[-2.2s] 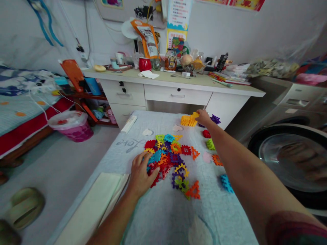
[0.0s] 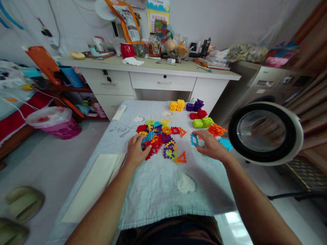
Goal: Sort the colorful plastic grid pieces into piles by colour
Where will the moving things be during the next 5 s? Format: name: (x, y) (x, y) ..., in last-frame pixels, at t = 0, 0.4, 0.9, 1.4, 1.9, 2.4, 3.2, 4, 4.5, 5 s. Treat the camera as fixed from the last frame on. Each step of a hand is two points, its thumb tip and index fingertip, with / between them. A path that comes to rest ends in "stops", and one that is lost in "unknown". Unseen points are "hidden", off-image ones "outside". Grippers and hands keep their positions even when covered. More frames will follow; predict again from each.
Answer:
purple square grid piece: (166, 138) (166, 138) (166, 138) (166, 138) (165, 142) (167, 141) (177, 143) (196, 102) hidden hidden
right hand: (197, 146)/(191, 134) (215, 152)/(206, 142) (217, 151)/(207, 141) (172, 147)/(167, 140) (166, 148)/(165, 145) (171, 141)/(169, 142) (176, 148)/(174, 138) (196, 105)/(194, 98) (191, 106)/(189, 100) (192, 104)/(190, 100)

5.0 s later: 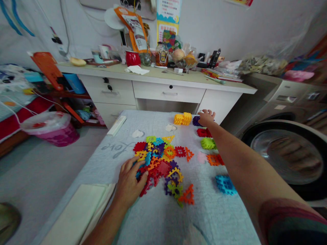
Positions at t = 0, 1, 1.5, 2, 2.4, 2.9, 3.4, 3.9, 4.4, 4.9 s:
blue square grid piece: (159, 142) (159, 142) (158, 140) (163, 145) (167, 160) (172, 162) hidden hidden hidden hidden
orange square grid piece: (169, 152) (169, 152) (169, 152) (169, 152) (169, 152) (169, 152) (169, 152) (169, 152) (169, 152) (179, 165)
red open square grid piece: (180, 152) (180, 152) (180, 152) (180, 152) (180, 152) (180, 152) (180, 152) (180, 152) (183, 156) (177, 162)
right hand: (201, 120)/(198, 114) (170, 146)/(168, 139) (160, 142)/(155, 136) (167, 145)/(162, 144) (173, 166)/(169, 163) (174, 170)/(167, 155) (230, 190)/(218, 175) (234, 192)/(221, 175) (187, 171)/(182, 158) (183, 176)/(177, 163)

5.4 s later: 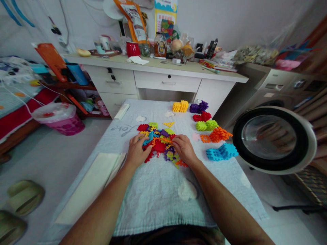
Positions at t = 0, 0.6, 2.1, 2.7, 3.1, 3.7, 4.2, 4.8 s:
orange square grid piece: (176, 141) (180, 140) (203, 139) hidden hidden hidden hidden hidden
red open square grid piece: (173, 137) (173, 137) (173, 137) (174, 138) (181, 132) (181, 133) (204, 111) (205, 113)
right hand: (173, 142)/(170, 143) (177, 140)/(178, 136) (204, 137)/(199, 135) (172, 142)/(175, 141) (186, 130)/(181, 131) (180, 136)/(182, 133) (204, 116)/(201, 110) (206, 116)/(204, 112)

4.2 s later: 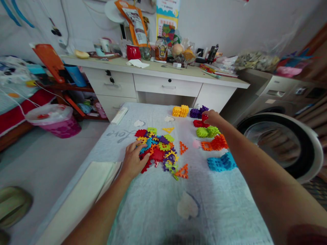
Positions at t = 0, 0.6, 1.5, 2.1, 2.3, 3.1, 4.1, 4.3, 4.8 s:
red solid square grid piece: (158, 155) (158, 155) (158, 155) (159, 155) (162, 149) (173, 145) (197, 119) (196, 120) hidden
right hand: (205, 122)/(202, 116) (207, 121)/(205, 117) (165, 153)/(159, 147) (157, 161)/(155, 153) (164, 149)/(160, 149) (168, 148)/(172, 142) (198, 122)/(194, 117) (197, 122)/(194, 120) (198, 119)/(193, 113)

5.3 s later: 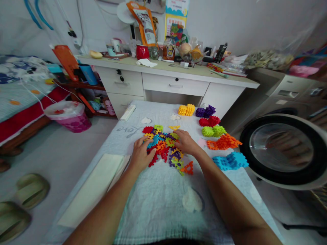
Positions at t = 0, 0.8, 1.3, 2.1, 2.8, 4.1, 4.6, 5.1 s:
lime green solid grid piece: (174, 135) (179, 137) (209, 124) hidden hidden hidden hidden hidden
lime green open grid piece: (170, 142) (170, 142) (170, 142) (170, 142) (171, 140) (181, 139) (220, 123) hidden
right hand: (176, 144)/(171, 135) (178, 141)/(177, 131) (211, 128)/(204, 121) (203, 130)/(197, 125) (173, 142)/(170, 141) (178, 141)/(180, 134) (219, 127)/(216, 122) unknown

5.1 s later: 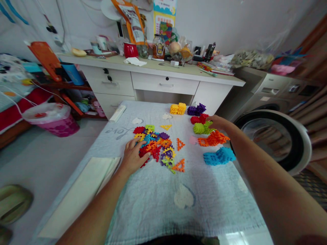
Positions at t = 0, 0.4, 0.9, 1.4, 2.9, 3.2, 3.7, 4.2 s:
purple square grid piece: (163, 135) (163, 135) (164, 136) (177, 125) (193, 107) hidden hidden hidden

